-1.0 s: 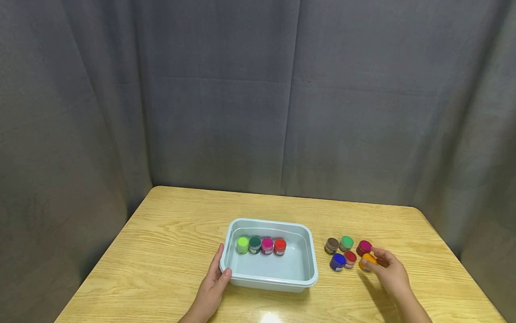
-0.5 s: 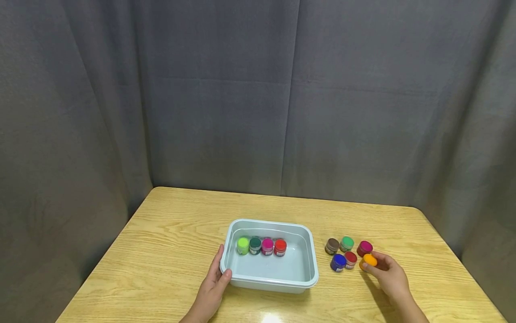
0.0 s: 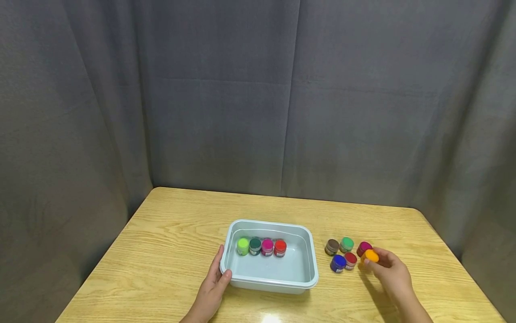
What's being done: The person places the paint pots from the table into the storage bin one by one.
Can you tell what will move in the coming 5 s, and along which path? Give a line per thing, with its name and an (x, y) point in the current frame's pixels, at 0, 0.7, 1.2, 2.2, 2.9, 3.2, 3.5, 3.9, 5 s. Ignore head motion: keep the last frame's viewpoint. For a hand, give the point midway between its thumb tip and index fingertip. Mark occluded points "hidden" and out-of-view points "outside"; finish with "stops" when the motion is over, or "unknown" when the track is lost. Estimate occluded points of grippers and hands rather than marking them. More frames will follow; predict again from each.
orange paint pot: (370, 257) (361, 244) (348, 238) (297, 234) (268, 241) (259, 244) (251, 247) (245, 250) (241, 258)
right hand: (363, 249) (354, 236) (341, 230) (293, 226) (265, 235) (257, 239) (249, 242) (244, 245) (241, 250)

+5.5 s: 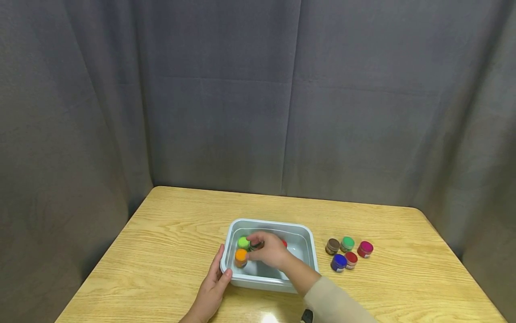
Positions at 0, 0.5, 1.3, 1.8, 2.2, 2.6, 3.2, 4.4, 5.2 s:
dark red paint pot: (351, 260) (351, 260) (351, 260) (351, 260) (351, 260) (351, 260) (350, 259) (351, 247) (320, 234)
right hand: (248, 243) (266, 234) (310, 227) (332, 232) (342, 240) (344, 248) (344, 251) (345, 239) (315, 227)

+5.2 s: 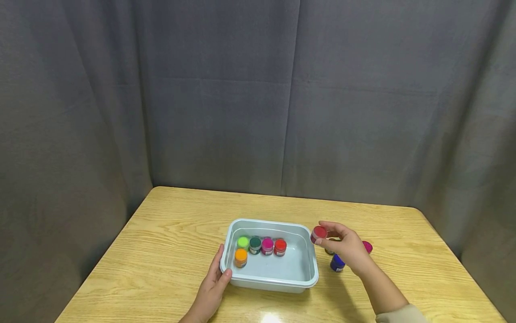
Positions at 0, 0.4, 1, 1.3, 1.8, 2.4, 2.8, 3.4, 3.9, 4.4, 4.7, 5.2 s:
dark red paint pot: (319, 234) (298, 236) (272, 244) (265, 246) (257, 252) (255, 253) stops
right hand: (315, 227) (294, 229) (271, 238) (264, 241) (256, 248) (254, 249) (254, 250) (255, 246) (271, 236) (296, 229) (311, 230) (330, 240)

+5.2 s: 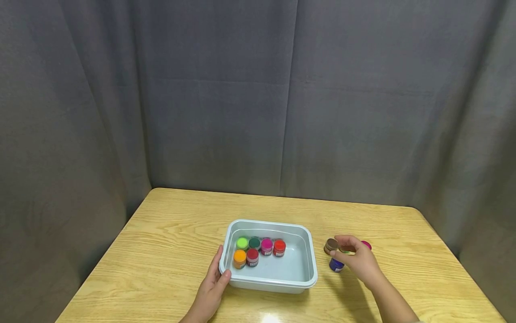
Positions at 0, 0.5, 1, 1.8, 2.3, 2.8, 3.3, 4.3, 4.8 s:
blue paint pot: (336, 264) (336, 264) (337, 262) (339, 259) (335, 246) (320, 237) (297, 236) (270, 247) (267, 254)
right hand: (329, 241) (333, 249) (332, 252) (332, 250) (329, 238) (315, 230) (293, 229) (268, 241) (263, 249)

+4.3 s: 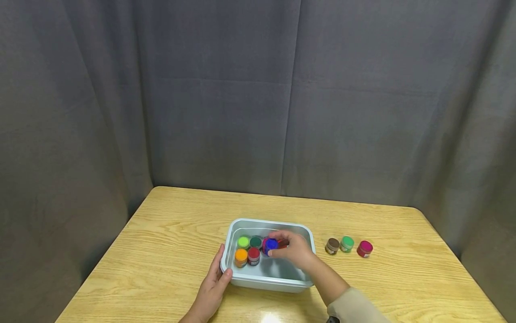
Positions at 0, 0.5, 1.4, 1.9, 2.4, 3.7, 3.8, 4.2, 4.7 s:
blue paint pot: (272, 246) (268, 253) (266, 256) stops
right hand: (269, 240) (264, 248) (264, 250) (265, 249) (271, 242) (325, 228) (329, 228) (346, 228) (358, 234)

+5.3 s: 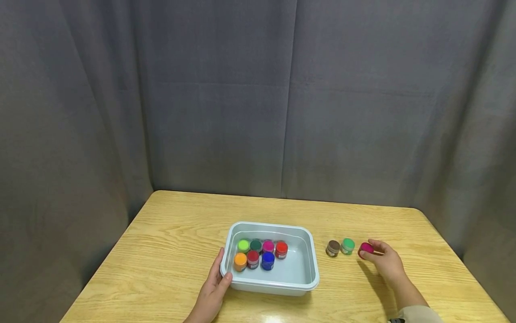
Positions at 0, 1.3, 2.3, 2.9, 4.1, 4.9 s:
dark magenta paint pot: (365, 250) (358, 237) (313, 231) (291, 238) (281, 255) (279, 258)
right hand: (359, 239) (353, 229) (310, 224) (288, 233) (278, 252) (276, 253)

